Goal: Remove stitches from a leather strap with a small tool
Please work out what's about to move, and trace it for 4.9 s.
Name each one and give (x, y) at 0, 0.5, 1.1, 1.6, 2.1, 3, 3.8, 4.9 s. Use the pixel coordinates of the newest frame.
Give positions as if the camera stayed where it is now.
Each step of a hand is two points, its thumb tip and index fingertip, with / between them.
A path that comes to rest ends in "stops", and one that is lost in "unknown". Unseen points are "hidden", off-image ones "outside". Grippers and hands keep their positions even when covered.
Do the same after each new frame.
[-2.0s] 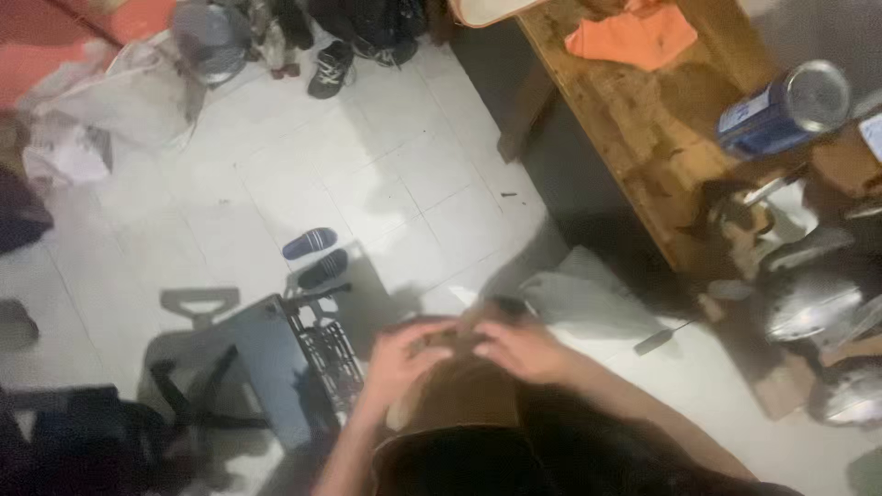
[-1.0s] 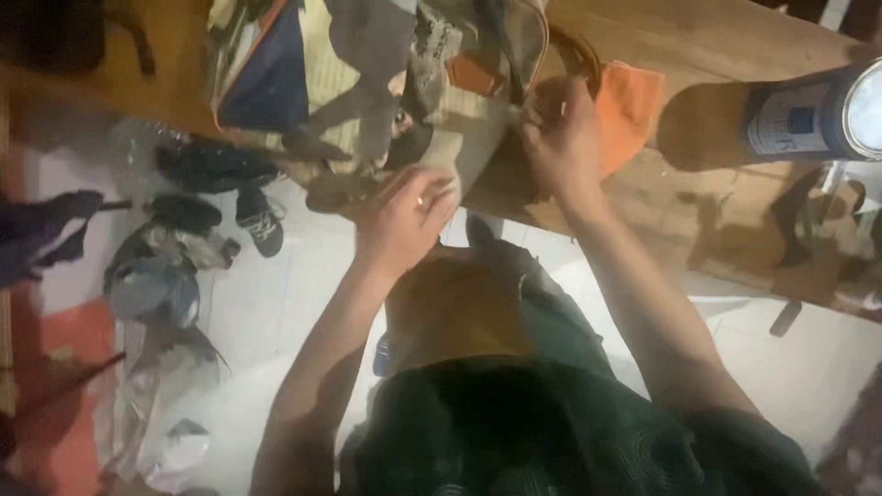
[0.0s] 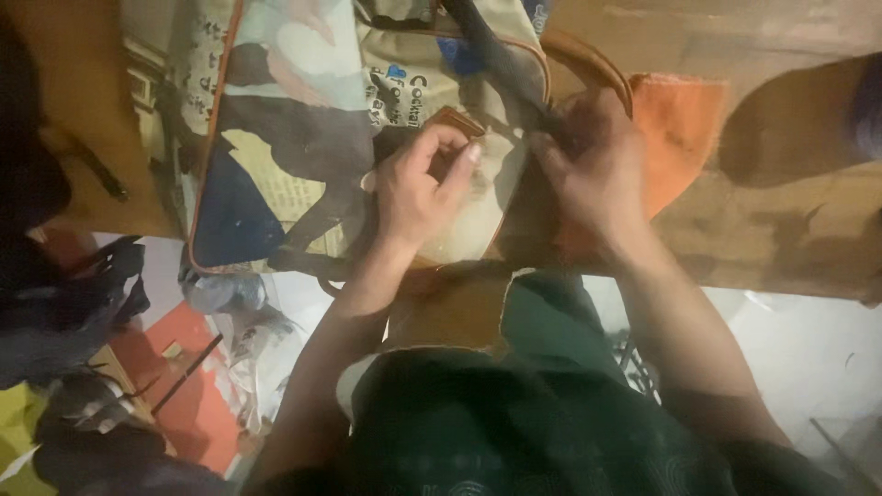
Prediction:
small thread snips: hidden (553, 144) (543, 144) (544, 143) (552, 148) (513, 208) (492, 175) (492, 181)
left hand: (473, 151)/(463, 150) (500, 148)/(460, 151) (448, 154)/(442, 144) (432, 129)/(429, 123) (493, 152)/(455, 149) (468, 145)/(465, 160) (469, 147)/(468, 158) (462, 150)/(462, 160)
right hand: (542, 136)/(560, 121) (540, 149)/(555, 129) (521, 147)/(554, 116) (523, 146)/(553, 115) (527, 151)/(553, 119) (531, 193)/(494, 223) (500, 164)/(492, 201) (504, 173)/(488, 207)

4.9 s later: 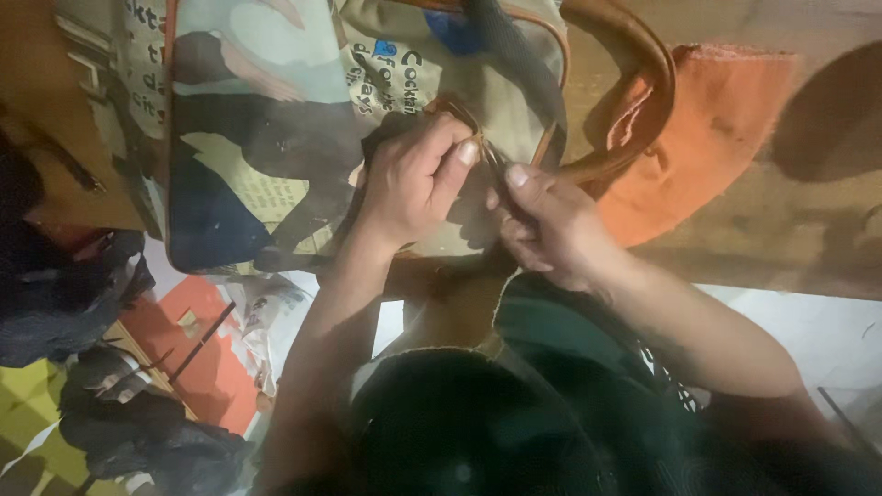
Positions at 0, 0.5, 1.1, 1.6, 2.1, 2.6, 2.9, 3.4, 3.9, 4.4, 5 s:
small thread snips: (502, 176) (498, 167) (494, 165) (493, 169) (506, 170) (500, 179) (497, 172) (495, 166) (521, 173) (592, 102) (534, 206)
right hand: (516, 168)/(497, 204) (509, 158)/(490, 195) (501, 159)/(491, 194) (503, 162)/(491, 200) (520, 160)/(497, 202) (513, 167)/(492, 204) (506, 162)/(495, 209) (501, 164)/(488, 200) (531, 170)/(511, 216) (511, 132)/(567, 110) (553, 184)/(513, 234)

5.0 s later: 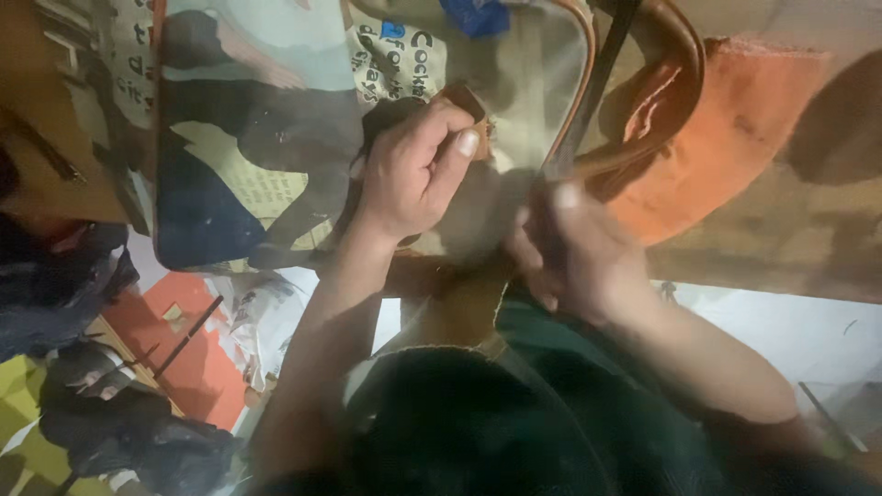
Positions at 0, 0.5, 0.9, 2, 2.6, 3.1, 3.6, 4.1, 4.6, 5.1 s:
small thread snips: (543, 207) (512, 186) (507, 179) (508, 184) (505, 184) (496, 170) (525, 184) hidden hidden hidden
left hand: (467, 135)/(468, 144) (466, 130)/(469, 144) (468, 131)/(472, 140) (455, 123)/(463, 143) (458, 127)/(466, 145) (458, 129)/(465, 139) (453, 122)/(461, 138) (454, 119)/(457, 132) (462, 125)/(461, 125) (461, 120)/(461, 135)
right hand: (564, 185)/(519, 235) (525, 160)/(497, 210) (522, 164)/(495, 208) (523, 159)/(496, 214) (519, 157)/(493, 213) (510, 155)/(487, 201) (538, 155)/(533, 173) (516, 133)/(570, 113) (519, 131)/(580, 118) (543, 138)/(587, 110)

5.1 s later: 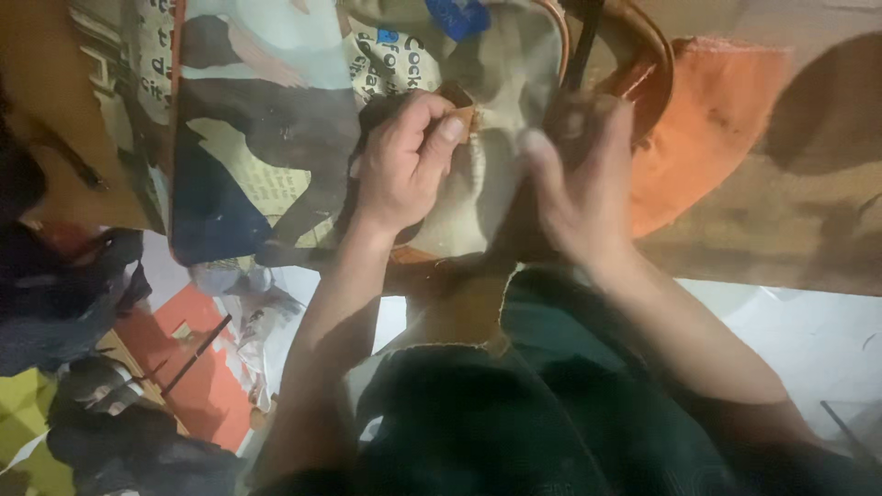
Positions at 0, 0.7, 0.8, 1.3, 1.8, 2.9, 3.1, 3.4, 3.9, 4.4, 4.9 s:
left hand: (451, 121)/(453, 137) (454, 125)/(455, 131) (457, 124)/(455, 132) (457, 125)/(443, 135) (448, 122)/(452, 129) (451, 125)/(442, 138) (448, 123)/(447, 137) (450, 116)/(454, 126) (445, 108)/(447, 123) (471, 137)/(474, 114) (498, 140)/(495, 86)
right hand: (528, 135)/(569, 110) (500, 164)/(473, 205) (500, 165)/(475, 204) (497, 160)/(473, 199) (492, 172)/(477, 222) (493, 163)/(475, 203) (489, 165)/(473, 202) (538, 185)/(554, 164) (511, 123)/(566, 116) (506, 120)/(541, 98) (503, 118)/(534, 99)

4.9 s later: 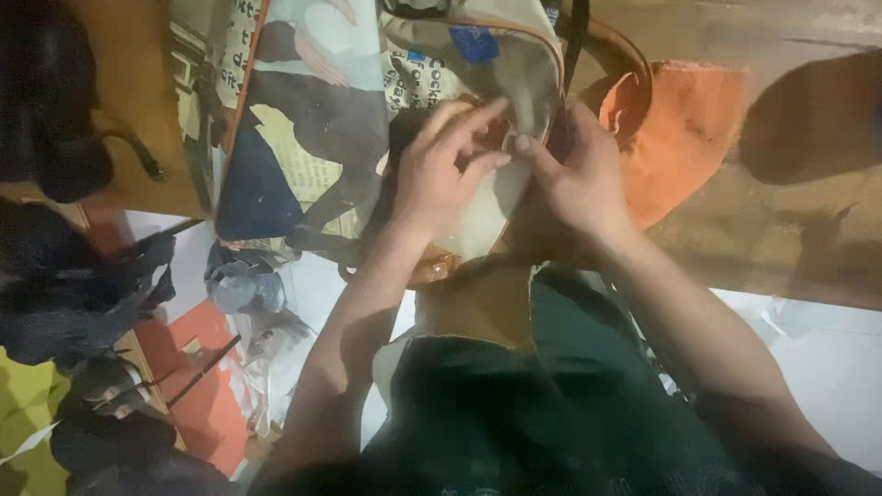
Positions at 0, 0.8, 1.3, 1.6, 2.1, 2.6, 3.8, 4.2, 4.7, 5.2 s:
left hand: (504, 153)/(502, 105) (477, 134)/(477, 114) (496, 150)/(504, 113) (497, 148)/(503, 112) (491, 144)/(495, 119) (494, 140)/(504, 120) (504, 148)/(491, 107) (504, 146)/(500, 115) (502, 144)/(500, 113) (473, 145)/(482, 104)
right hand: (508, 132)/(536, 119) (515, 138)/(535, 129) (515, 135)/(532, 122) (525, 139)/(536, 124) (522, 138)/(537, 126) (512, 136)/(530, 120) (523, 139)/(537, 130) (521, 140)/(534, 118) (520, 136)/(533, 116) (525, 143)/(537, 122)

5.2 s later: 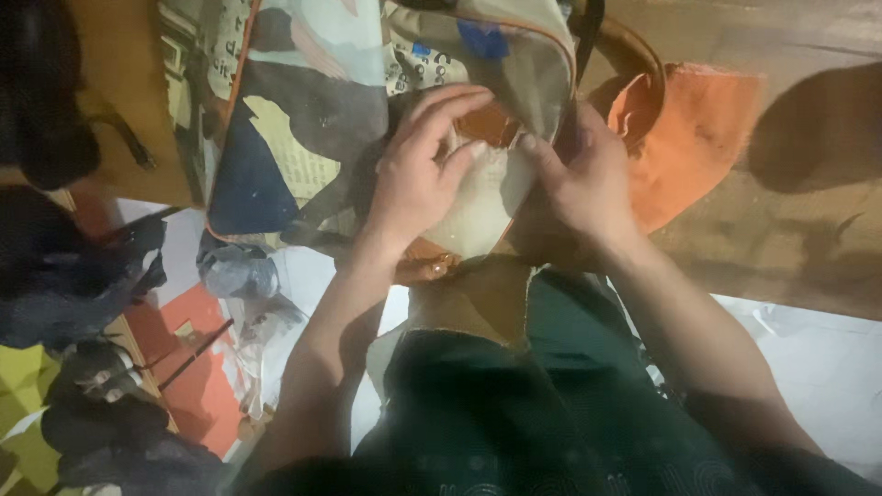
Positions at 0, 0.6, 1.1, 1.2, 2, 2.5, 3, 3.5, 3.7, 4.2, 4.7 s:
printed canvas bag with leather trim: (386, 113) (374, 145) (363, 206) (366, 213) (370, 242) (376, 248) (362, 255) stops
small thread snips: hidden hidden hidden hidden (501, 254) (509, 259) (524, 280) (544, 274) (540, 279) (540, 425) (526, 442)
brown leather handle strap: (407, 274) (366, 275) (409, 286) (408, 283) (404, 270) (410, 308) (467, 356) (510, 382) (503, 399) (517, 431) (542, 422)
left hand: (476, 140)/(487, 98) (452, 279)/(431, 249) (439, 286)/(429, 275) (436, 279)/(429, 267) (425, 257)/(424, 249) (404, 315)/(410, 280) (450, 351)/(469, 307) (440, 374)/(448, 353) (434, 420)/(441, 391) (473, 460)/(476, 437) (448, 421)/(443, 397)
right hand: (529, 139)/(543, 117) (532, 129)/(551, 113) (551, 159)/(575, 147) (520, 216)/(554, 187) (468, 253)/(482, 240) (472, 252)/(501, 253) (489, 304)/(506, 281) (515, 286)/(514, 281) (511, 289)/(514, 279) (528, 423)/(520, 383) (528, 410)/(519, 412)

